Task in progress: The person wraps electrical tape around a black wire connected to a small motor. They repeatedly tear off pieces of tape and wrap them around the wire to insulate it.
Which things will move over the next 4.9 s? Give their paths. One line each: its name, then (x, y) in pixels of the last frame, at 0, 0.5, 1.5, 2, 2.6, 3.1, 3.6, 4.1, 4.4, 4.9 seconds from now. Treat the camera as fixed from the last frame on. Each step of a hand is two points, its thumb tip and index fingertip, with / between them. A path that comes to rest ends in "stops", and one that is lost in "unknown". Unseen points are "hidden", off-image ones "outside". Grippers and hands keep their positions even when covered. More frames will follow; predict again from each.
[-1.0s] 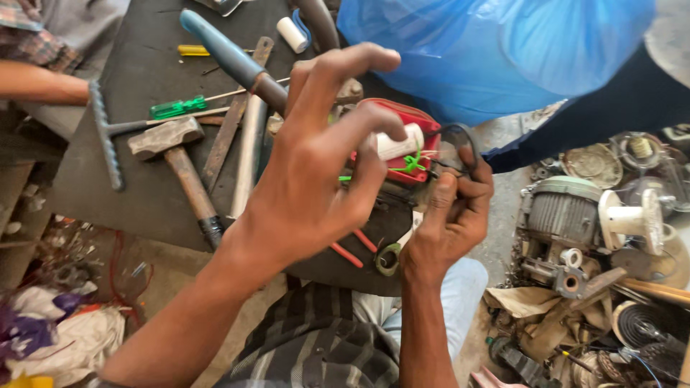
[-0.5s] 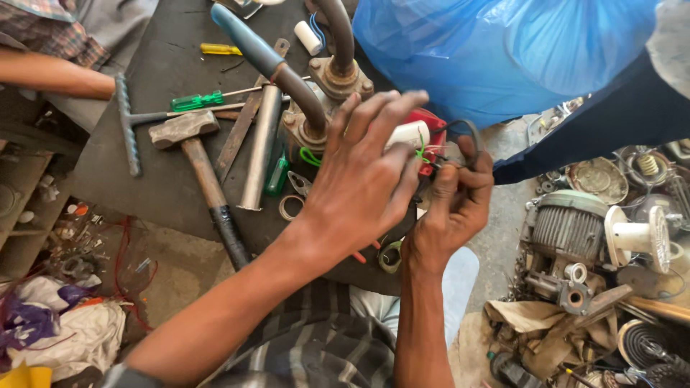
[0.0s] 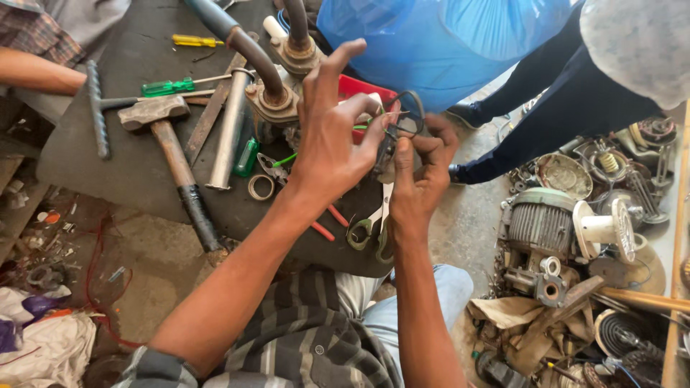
left hand: (385, 122)/(376, 116) (371, 132)/(378, 127) (368, 147)/(365, 138) (370, 149)/(365, 139) (368, 120)/(369, 106) (382, 116)/(373, 113) (378, 131)/(377, 120) (384, 129)/(388, 115) (384, 125)/(388, 107) (386, 131)/(379, 126)
right hand: (402, 142)/(402, 140) (450, 135)/(459, 128) (375, 169)/(413, 144) (482, 142)/(472, 145) (423, 137)/(434, 119) (398, 126)/(404, 114) (404, 124)/(402, 109) (406, 128)/(404, 130) (408, 122)/(411, 127) (401, 122)/(404, 126)

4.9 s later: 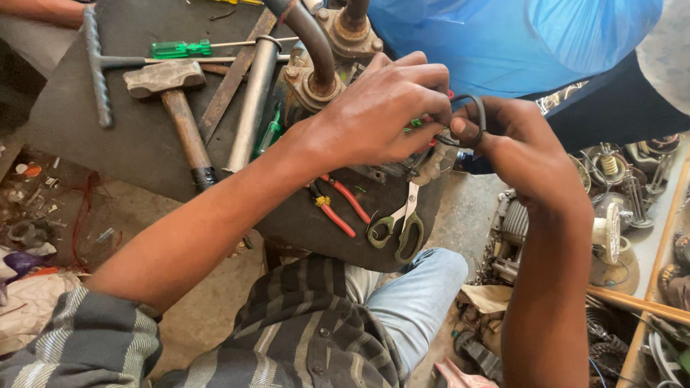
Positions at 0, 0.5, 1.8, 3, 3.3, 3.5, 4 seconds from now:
left hand: (434, 133)/(426, 126) (436, 131)/(424, 124) (437, 125)/(438, 117) (436, 122)/(435, 111) (434, 122)/(431, 106) (434, 127)/(436, 117) (436, 129)/(436, 117)
right hand: (450, 124)/(449, 127) (453, 128)/(458, 114) (464, 122)/(466, 109) (451, 129)/(452, 107) (453, 130)/(448, 106) (455, 137)/(455, 112) (454, 123)/(448, 132)

